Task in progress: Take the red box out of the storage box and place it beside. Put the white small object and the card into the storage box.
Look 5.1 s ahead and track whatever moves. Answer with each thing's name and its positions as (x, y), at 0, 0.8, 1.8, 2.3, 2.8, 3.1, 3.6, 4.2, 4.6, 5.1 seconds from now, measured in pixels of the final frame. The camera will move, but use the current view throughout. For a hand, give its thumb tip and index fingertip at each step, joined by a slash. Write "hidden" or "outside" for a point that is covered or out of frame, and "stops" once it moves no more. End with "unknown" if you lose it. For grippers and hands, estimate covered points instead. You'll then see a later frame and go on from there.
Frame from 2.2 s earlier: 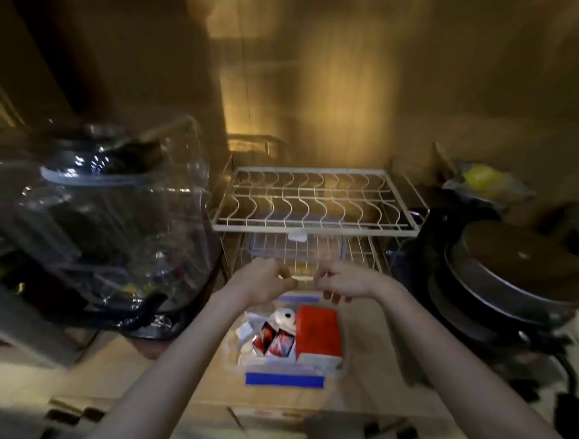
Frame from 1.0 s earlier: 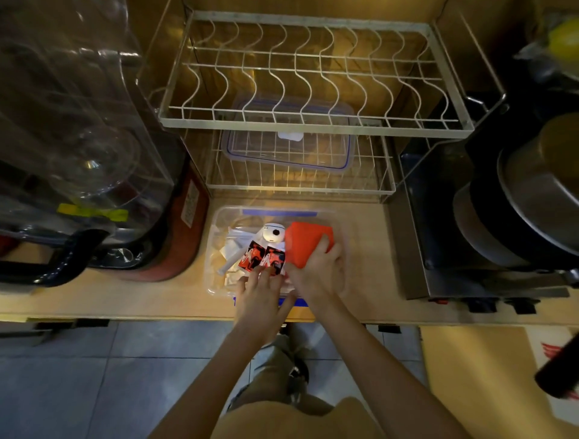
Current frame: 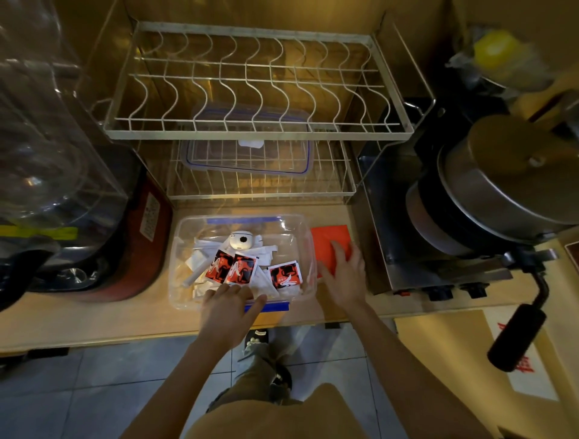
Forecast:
white rounded earbud case with black dot: (241, 240) (242, 240) (326, 231) (336, 262) (339, 257) stops
small white charger block: (196, 261) hidden (301, 217) (336, 238) (331, 232) stops
red and black card packets: (233, 269) (233, 269) (233, 269) (233, 269) (233, 269) (233, 269) (243, 268) (255, 252) (244, 254) (252, 264)
left hand: (263, 297)/(253, 295) (201, 258)/(210, 249) (303, 232)/(302, 198) (342, 234)/(351, 228) (326, 232)/(339, 218) (267, 233)/(269, 230) (241, 274)/(229, 254) (239, 265)/(239, 260) (235, 262)/(240, 248) (234, 270)/(228, 260)
right hand: (318, 260)/(334, 238) (233, 240)/(250, 230) (313, 236)/(334, 219) (332, 267)/(344, 247) (339, 252)/(347, 231) (301, 243)/(297, 239) (283, 268)/(275, 256) (267, 239)/(267, 244) (250, 251)/(250, 249) (261, 261)/(262, 256)

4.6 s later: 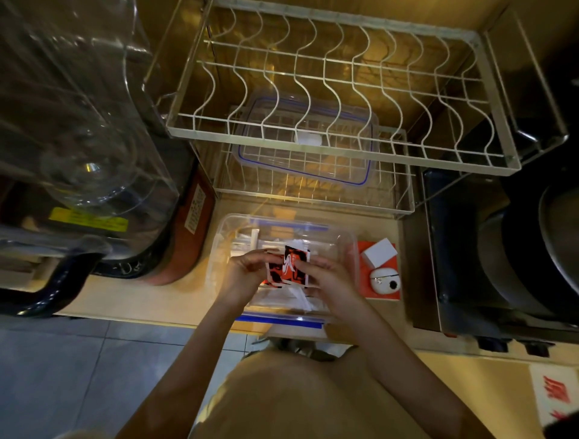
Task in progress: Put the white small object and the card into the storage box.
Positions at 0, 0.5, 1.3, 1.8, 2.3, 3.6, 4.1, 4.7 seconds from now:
red and black card packets: (288, 268) (292, 275) (297, 272) (344, 250) (344, 252) (328, 292) stops
left hand: (275, 273)/(284, 260) (270, 275)/(265, 263) (281, 277)/(294, 273) (327, 308)/(336, 291) (328, 301)/(325, 305) (320, 287)/(328, 272) (315, 281)/(318, 283) (320, 278)/(327, 274)
right hand: (292, 263)/(291, 260) (301, 273)/(302, 267) (296, 268)/(292, 265) (346, 250)/(341, 244) (342, 252)/(337, 242) (358, 273)/(359, 271) (354, 279)/(355, 274) (356, 279)/(355, 278)

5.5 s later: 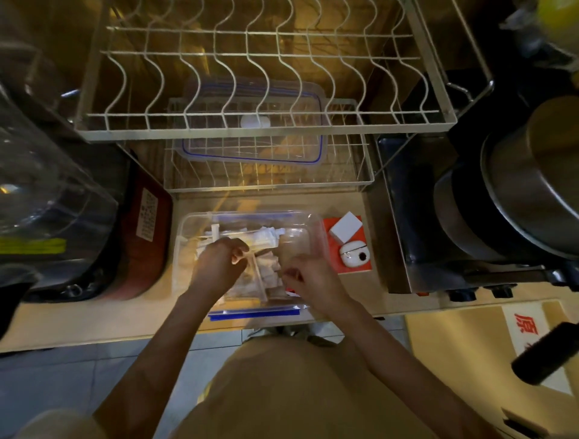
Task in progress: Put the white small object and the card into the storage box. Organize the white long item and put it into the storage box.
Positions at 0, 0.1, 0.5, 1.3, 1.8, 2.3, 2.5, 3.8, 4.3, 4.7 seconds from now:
bundle of white paper-wrapped straws: (242, 262) (242, 262) (231, 259) (229, 258) (233, 259) (235, 259) (235, 257) (238, 245) (240, 245) (224, 234)
left hand: (243, 261)/(248, 251) (227, 259)/(223, 249) (224, 268)/(215, 251) (232, 267)/(237, 261) (231, 270)/(232, 237) (244, 294)/(240, 228) (243, 280)/(243, 225) (241, 251)/(246, 242) (257, 270)/(269, 241) (252, 251)/(247, 234)
right hand: (283, 275)/(280, 275) (271, 283)/(273, 285) (261, 288)/(266, 298) (307, 229)/(297, 237) (261, 260)/(252, 259) (267, 270)/(262, 260) (264, 277)/(258, 285) (275, 270)/(265, 271) (230, 249)/(232, 229) (218, 240)/(231, 213)

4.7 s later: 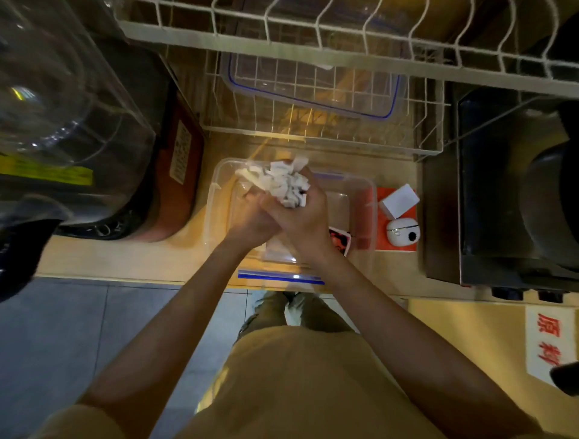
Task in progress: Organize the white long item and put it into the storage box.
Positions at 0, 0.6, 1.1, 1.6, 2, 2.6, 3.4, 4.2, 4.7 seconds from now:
bundle of white paper-wrapped straws: (279, 192) (287, 196) (275, 199) (267, 202) (268, 202) (258, 200) (269, 205) (294, 204) (291, 207)
left hand: (293, 213)/(288, 192) (320, 208)/(318, 174) (295, 210)/(289, 194) (280, 212)/(282, 192) (284, 212)/(287, 196) (281, 206)/(280, 196) (286, 216)/(290, 188) (299, 214)/(291, 196) (302, 211)/(304, 202)
right hand: (263, 196)/(280, 166) (272, 197)/(284, 175) (292, 256)/(288, 238) (286, 263)/(289, 260) (287, 261)/(288, 260) (289, 257)/(285, 252) (274, 216)/(295, 182) (267, 218)/(276, 197) (262, 216)/(276, 176)

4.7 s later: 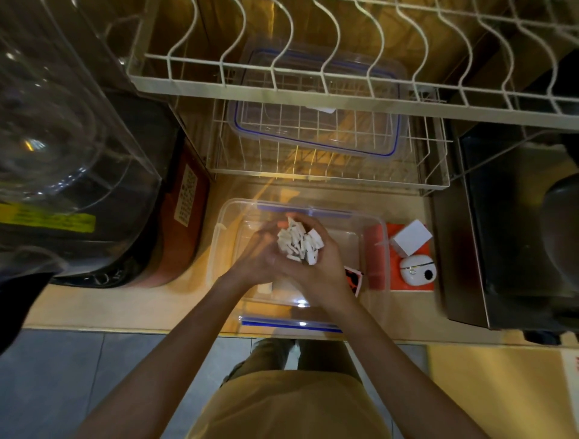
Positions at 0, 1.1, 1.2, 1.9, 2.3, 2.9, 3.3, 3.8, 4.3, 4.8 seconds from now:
red and black card packets: (352, 281) (352, 281) (352, 281) (352, 281) (340, 274) (334, 270) (335, 277) (336, 285) stops
bundle of white paper-wrapped straws: (299, 246) (282, 281) (280, 284) (284, 295) (287, 289) stops
left hand: (311, 251)/(312, 241) (278, 300)/(291, 267) (277, 302)/(288, 265) (283, 280)/(280, 272) (281, 277)/(275, 271) (279, 277)/(273, 280) (281, 280)/(280, 273) (281, 278)/(276, 274) (280, 279)/(276, 274) (279, 279)/(272, 273)
right hand: (268, 257)/(283, 215) (287, 285)/(283, 260) (283, 293)/(279, 262) (290, 284)/(281, 279) (341, 242)/(321, 273) (329, 245)/(317, 277) (326, 288)/(313, 268) (340, 279)/(326, 270) stops

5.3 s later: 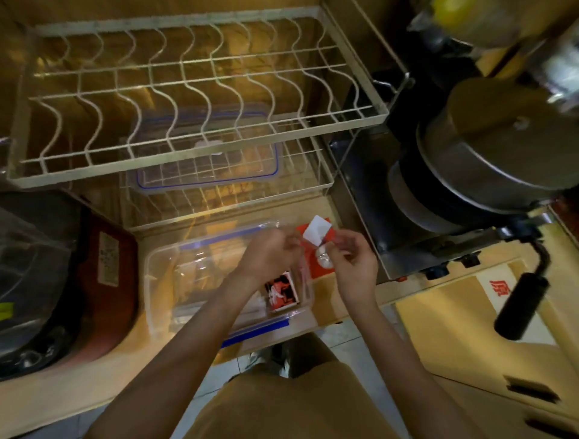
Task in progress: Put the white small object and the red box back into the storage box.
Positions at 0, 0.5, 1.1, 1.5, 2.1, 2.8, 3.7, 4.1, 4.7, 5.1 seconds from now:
red box: (319, 251) (319, 251) (319, 251) (319, 251) (319, 251) (319, 251) (324, 248) (335, 244) (252, 229) (217, 268)
white rounded earbud case with black dot: (326, 256) (331, 256) (300, 229) (267, 250) (274, 248) (274, 246) (278, 249) stops
small white charger block: (317, 230) (328, 229) (267, 250) (243, 255) (248, 252) (250, 251) hidden hidden (237, 254) (237, 254)
left hand: (301, 248)/(305, 239) (331, 241)/(325, 226) (277, 258)/(270, 232) (262, 258)/(237, 249) (251, 269)/(246, 253) (252, 266)/(249, 251) (316, 232)/(310, 225) (337, 224)/(333, 214) (228, 220)/(222, 206) (193, 274)/(188, 258)
right hand: (328, 245)/(333, 232) (323, 264)/(337, 236) (294, 233)/(301, 223) (262, 254)/(268, 226) (265, 267)/(265, 251) (263, 269)/(269, 253) (337, 271)/(337, 273) (355, 260)/(350, 261) (276, 225)/(279, 220) (238, 270)/(237, 251)

